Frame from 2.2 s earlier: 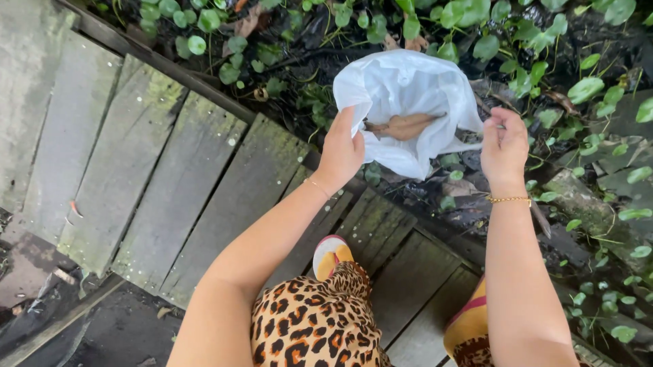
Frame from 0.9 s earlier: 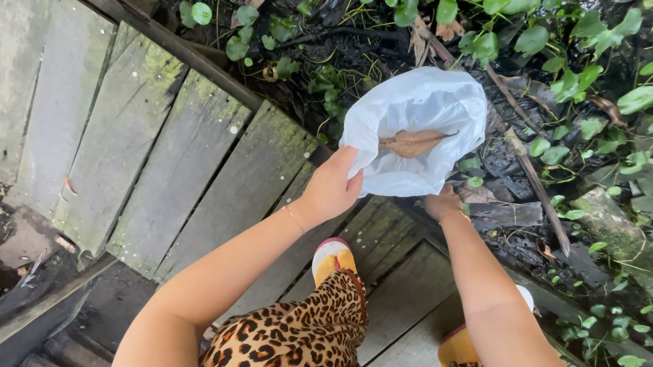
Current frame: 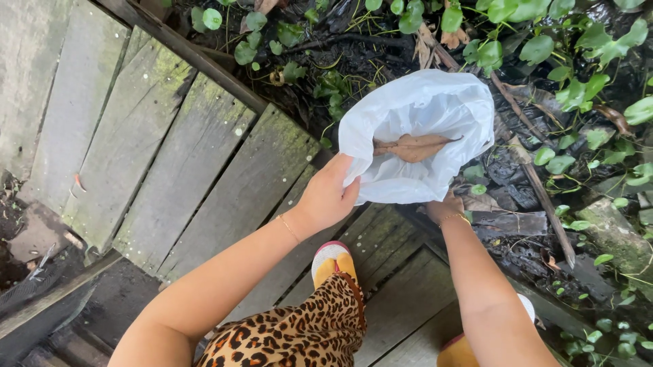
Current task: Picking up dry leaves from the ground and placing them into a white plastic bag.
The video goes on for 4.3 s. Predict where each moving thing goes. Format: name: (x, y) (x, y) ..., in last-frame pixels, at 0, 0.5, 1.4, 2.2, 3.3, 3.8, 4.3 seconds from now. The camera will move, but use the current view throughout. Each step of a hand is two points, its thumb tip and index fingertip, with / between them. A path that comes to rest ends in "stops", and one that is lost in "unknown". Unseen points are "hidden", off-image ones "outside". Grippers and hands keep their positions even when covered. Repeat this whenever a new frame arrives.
white plastic bag: (416, 137) (412, 136) (414, 141) (412, 154) (418, 164) (409, 150) (398, 136)
long gray-brown dry leaf: hidden (476, 196) (532, 125) (413, 149) (394, 168) (389, 158) (380, 153)
left hand: (357, 182)/(361, 150) (359, 179)/(359, 151) (365, 181)/(361, 147) (357, 194)/(354, 163) (355, 197)/(346, 159) (348, 190)/(335, 149) (343, 179)/(332, 139)
right hand: (426, 199)/(427, 178) (453, 204)/(450, 191) (523, 188)/(533, 168) (437, 192)/(431, 184) (434, 193)/(425, 187) (432, 181)/(425, 170) (447, 191)/(449, 188)

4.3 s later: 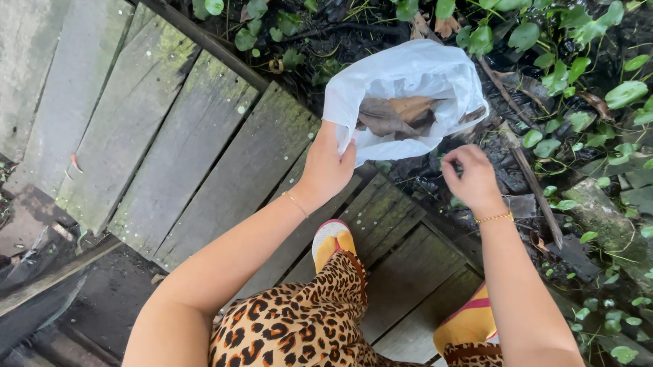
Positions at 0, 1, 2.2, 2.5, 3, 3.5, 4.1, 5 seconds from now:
white plastic bag: (402, 100) (374, 77) (360, 66) (361, 68) (361, 70) (379, 81) (392, 89) (405, 119)
long gray-brown dry leaf: (385, 117) (355, 94) (343, 86) (344, 88) (345, 92) (362, 101) (371, 109) hidden
small brown dry leaf: hidden hidden hidden hidden hidden (455, 122) (471, 133) (393, 130)
left hand: (350, 143)/(339, 104) (326, 128)/(308, 91) (313, 130)/(294, 98) (312, 131)/(294, 99) (318, 129)/(299, 103) (340, 131)/(321, 107) (348, 138)/(330, 114) (357, 164)/(340, 125)
right hand: (445, 162)/(448, 158) (415, 163)/(410, 146) (399, 148)/(405, 142) (400, 145)/(400, 138) (420, 146)/(421, 125) (474, 142)/(467, 131) (521, 159)/(511, 145) (409, 163)/(399, 142)

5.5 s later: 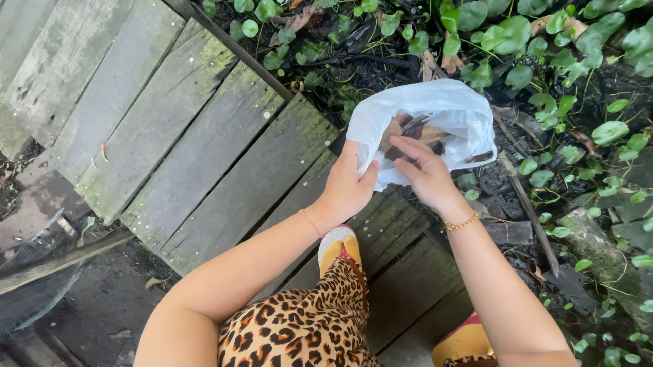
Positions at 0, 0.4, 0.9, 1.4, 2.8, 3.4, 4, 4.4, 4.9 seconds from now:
white plastic bag: (420, 128) (421, 133) (418, 134) (418, 136) (500, 166) (509, 169) (505, 164) (508, 159) (516, 150)
brown dry leaf with blackened end: (475, 210) (475, 210) (475, 210) (475, 210) (475, 210) (475, 210) (469, 214) (470, 215) (495, 216)
left hand: (376, 163)/(365, 133) (376, 163)/(367, 134) (376, 164)/(365, 131) (374, 166)/(362, 132) (467, 189)/(474, 161) (466, 191)/(475, 165) (463, 190)/(469, 165) (464, 188)/(469, 165) (476, 182)/(479, 154)
right hand: (398, 164)/(392, 140) (393, 167)/(392, 140) (454, 153)/(459, 135) (471, 153)/(476, 140) (507, 218)/(506, 213) (471, 222)/(473, 211) (463, 220)/(464, 207) (461, 218)/(465, 215) (500, 215)/(497, 219)

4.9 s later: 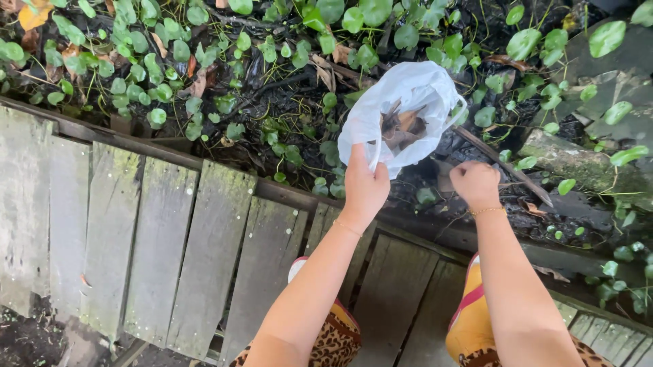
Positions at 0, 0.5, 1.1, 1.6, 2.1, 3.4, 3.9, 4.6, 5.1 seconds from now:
white plastic bag: (399, 116) (376, 117) (375, 121) (378, 140) (366, 138) hidden hidden hidden hidden
brown dry leaf with blackened end: (444, 173) (465, 146) (434, 136) (417, 139) hidden hidden hidden hidden hidden
left hand: (379, 163)/(368, 135) (362, 161)/(349, 137) (366, 162)/(353, 131) (388, 173)/(377, 128) (396, 172)/(391, 147) unknown
right hand: (455, 168)/(456, 172) (501, 132)/(507, 141) (488, 128)/(477, 131) (445, 130)/(437, 132) (405, 137)/(400, 127) unknown

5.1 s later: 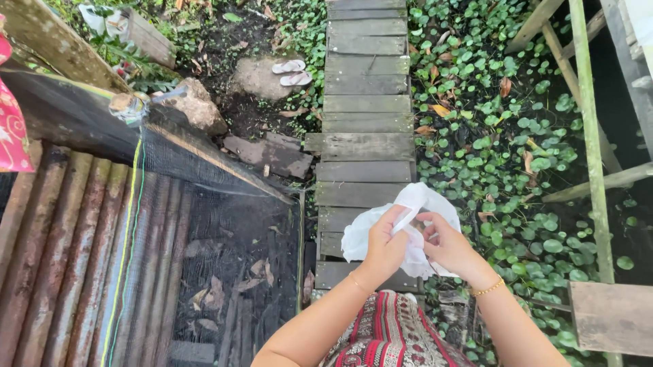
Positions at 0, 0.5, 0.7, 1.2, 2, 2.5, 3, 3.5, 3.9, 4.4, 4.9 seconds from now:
white plastic bag: (400, 228) (407, 240) (409, 247) (408, 233) (347, 106) (337, 70) (334, 27) outside outside outside outside
left hand: (403, 235)/(414, 213) (418, 249)/(428, 225) (424, 259)/(433, 232) (453, 253)/(441, 223) (354, 89)/(355, 84) (335, 45)/(334, 44) outside outside outside outside outside
right hand: (421, 247)/(417, 220) (439, 243)/(439, 221) (440, 235)/(446, 217) (434, 219)/(444, 202) (377, 99)/(384, 91) (366, 75)/(363, 65) (363, 37)/(358, 30) outside outside outside outside

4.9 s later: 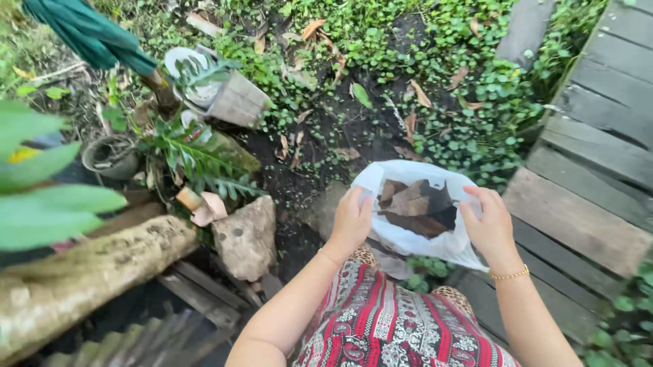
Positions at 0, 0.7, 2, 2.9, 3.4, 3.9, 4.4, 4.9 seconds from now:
white plastic bag: (416, 209) (386, 131) (373, 137) (377, 138) (383, 139) stops
brown dry leaf with blackened end: (433, 202) (399, 123) (378, 136) (381, 139) (380, 137) stops
mottled brown dry leaf: hidden hidden hidden hidden (398, 169) (398, 169) (399, 168) (409, 156)
left hand: (369, 198)/(367, 191) (351, 120)/(343, 111) (356, 132)/(355, 125) (358, 138)/(357, 132) stops
right hand: (460, 205)/(466, 189) (431, 134)/(438, 119) (390, 141)/(396, 128) (398, 143)/(400, 136) (412, 164)/(414, 164) (394, 176)/(396, 172) (396, 175)/(398, 171) (419, 159)/(418, 159)

